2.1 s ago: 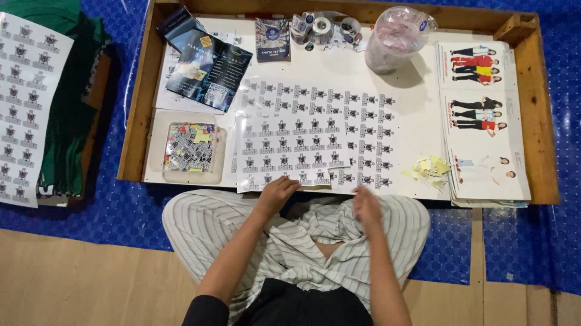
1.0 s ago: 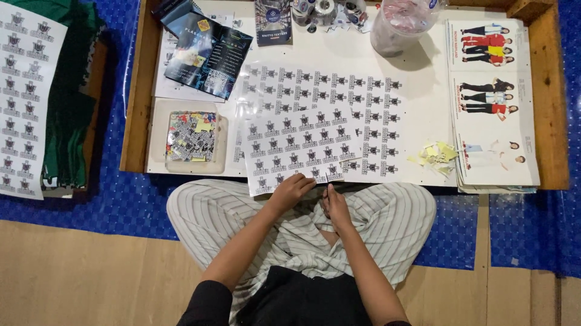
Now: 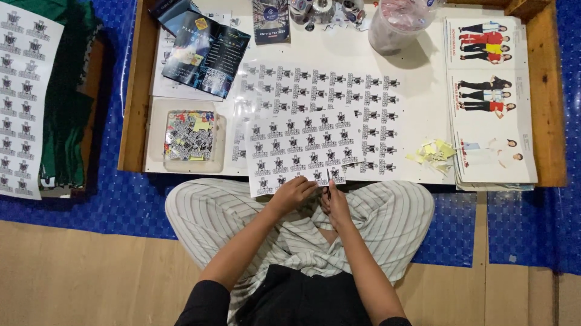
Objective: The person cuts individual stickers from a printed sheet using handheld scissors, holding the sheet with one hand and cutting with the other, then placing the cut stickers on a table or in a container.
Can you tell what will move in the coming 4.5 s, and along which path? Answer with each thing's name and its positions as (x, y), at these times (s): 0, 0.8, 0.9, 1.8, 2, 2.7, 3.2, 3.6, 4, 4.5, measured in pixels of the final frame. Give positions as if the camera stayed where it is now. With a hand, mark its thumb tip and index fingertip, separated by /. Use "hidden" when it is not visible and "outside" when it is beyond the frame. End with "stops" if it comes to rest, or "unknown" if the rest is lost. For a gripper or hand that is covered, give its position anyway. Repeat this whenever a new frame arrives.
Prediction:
partly cut sticker sheet: (301, 151) (298, 146) (292, 131) (320, 133) (320, 134) (317, 139) (320, 137) (316, 134) (317, 137) (319, 139)
small black scissors: (329, 185) (325, 185) (320, 191) (317, 186) (313, 184) (302, 186) (305, 179) stops
left hand: (310, 186)/(314, 185) (306, 179)/(308, 178) (292, 165)/(293, 164) (295, 168)/(304, 169) (300, 171)/(299, 160) (290, 166)/(290, 163) (297, 170)/(299, 157) stops
right hand: (334, 180)/(324, 192) (330, 181)/(320, 195) (324, 186)/(316, 200) (323, 182)/(313, 195) (320, 182)/(310, 194) (306, 179)/(297, 195) (312, 174)/(300, 185) (313, 173)/(300, 185) (312, 174)/(303, 186) (314, 172)/(305, 183)

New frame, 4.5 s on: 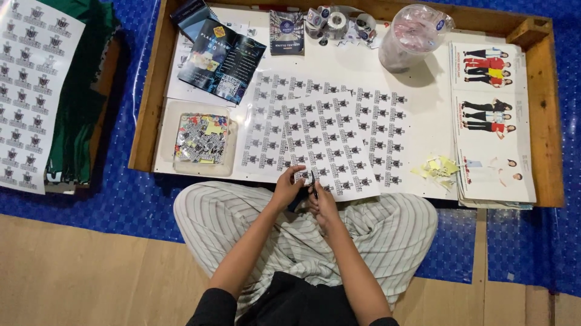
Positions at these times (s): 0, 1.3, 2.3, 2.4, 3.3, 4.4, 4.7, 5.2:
partly cut sticker sheet: (326, 149) (326, 151) (328, 158) (329, 158) (327, 157) (317, 155) (315, 149) (311, 152)
small black scissors: (314, 185) (314, 184) (322, 169) (315, 170) (310, 169) (328, 162) (325, 161) (320, 170)
small cut-out sticker: hidden (304, 179) (301, 178) (302, 179) (298, 179) (288, 176) (289, 175) (297, 176)
left hand: (303, 180)/(305, 168) (305, 183)/(307, 170) (302, 184)/(303, 168) (303, 184)/(305, 169) (301, 184)/(301, 170) (298, 176)/(292, 167) (298, 178)/(292, 162) (297, 174)/(301, 166)
right hand: (319, 181)/(310, 191) (319, 179)/(310, 190) (321, 173)/(318, 178) (314, 174)/(315, 176) (307, 176)/(313, 172) (326, 167)/(324, 178) (324, 166)/(327, 168) (319, 174)/(317, 173)

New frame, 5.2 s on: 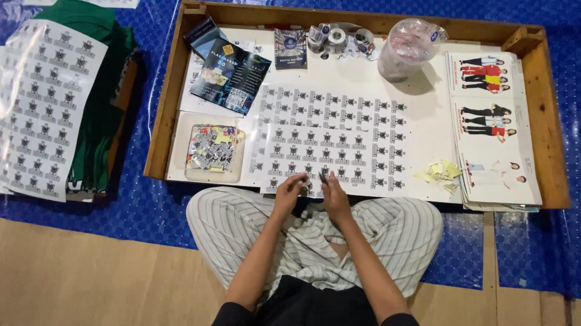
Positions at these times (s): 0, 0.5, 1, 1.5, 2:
partly cut sticker sheet: (315, 160) (335, 150) stops
small black scissors: (324, 178) (338, 169) (347, 175) (343, 188) (338, 215)
small cut-out sticker: (302, 185) (302, 185) (297, 185) (321, 194) (319, 189)
left hand: (302, 183)/(306, 175) (300, 183)/(302, 171) (303, 183)/(298, 178) (324, 201)/(316, 196) (317, 196)/(309, 182)
right hand: (323, 182)/(322, 182) (335, 175)/(340, 178) (343, 178)/(336, 182) (327, 190)/(334, 201) (343, 199)/(333, 207)

